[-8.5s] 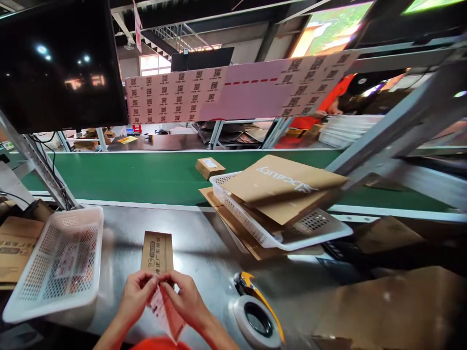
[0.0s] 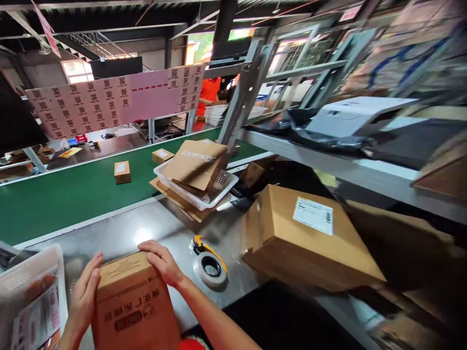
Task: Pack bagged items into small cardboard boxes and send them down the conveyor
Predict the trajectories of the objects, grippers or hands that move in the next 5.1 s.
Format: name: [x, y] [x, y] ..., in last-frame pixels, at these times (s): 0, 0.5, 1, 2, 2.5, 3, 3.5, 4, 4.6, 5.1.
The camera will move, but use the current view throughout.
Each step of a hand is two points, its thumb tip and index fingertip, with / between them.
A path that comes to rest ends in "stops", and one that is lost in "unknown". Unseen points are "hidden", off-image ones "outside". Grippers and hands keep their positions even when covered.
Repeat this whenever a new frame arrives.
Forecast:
small printed cardboard box: [134, 304] [141, 286] [142, 290] [137, 296] [135, 300] [132, 309] [132, 309] [130, 307] [128, 305] [137, 305]
yellow tape dispenser: [208, 262] [204, 262] [173, 257] [138, 285] [133, 284] [139, 289] [139, 289] [149, 283] [135, 296] [127, 293]
left hand: [97, 271]/[103, 259] [115, 292]/[119, 276] [119, 298]/[124, 280] unknown
right hand: [148, 259]/[137, 251] [203, 258]/[200, 250] [185, 258]/[179, 243] [165, 274]/[141, 270] [158, 282]/[137, 280] [163, 291]/[141, 283] [160, 293]/[141, 283] [159, 289]/[147, 276] [149, 306]/[135, 290] [137, 302]/[126, 289]

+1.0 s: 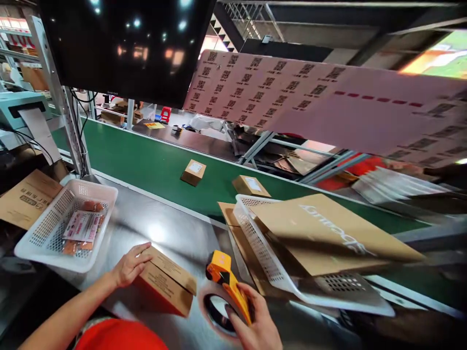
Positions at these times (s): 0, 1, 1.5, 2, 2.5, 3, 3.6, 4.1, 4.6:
small printed cardboard box: [165, 282] [161, 284] [158, 285] [152, 288] [152, 288] [151, 285] [149, 281] [150, 285] [148, 278]
yellow tape dispenser: [223, 297] [175, 282] [171, 277] [173, 286] [173, 285] [184, 290] [162, 284] [157, 274] [157, 272]
right hand: [228, 306]/[230, 286] [198, 297]/[179, 271] [189, 296]/[172, 275] [189, 308]/[171, 279] [185, 306]/[171, 279] [189, 305]/[180, 280] [169, 304]/[160, 277] [161, 290]/[154, 268] [159, 286]/[154, 270]

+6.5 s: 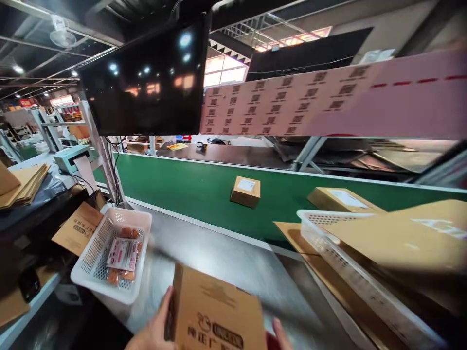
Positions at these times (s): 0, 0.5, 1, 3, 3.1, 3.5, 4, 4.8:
small printed cardboard box: [217, 313] [214, 329] [211, 344] [206, 345] [206, 345] [206, 345] [206, 345] [177, 314]
clear bags of orange items: [120, 277] [120, 277] [120, 277] [116, 260] [112, 258] hidden hidden [198, 337]
clear bag with orange item: [129, 233] [129, 233] [129, 233] [126, 229] [125, 230] [143, 233] [179, 240] outside
left hand: outside/[173, 287] [140, 256]/[144, 252] [110, 245]/[111, 246] [116, 253]/[119, 256] [112, 251]/[116, 253] unknown

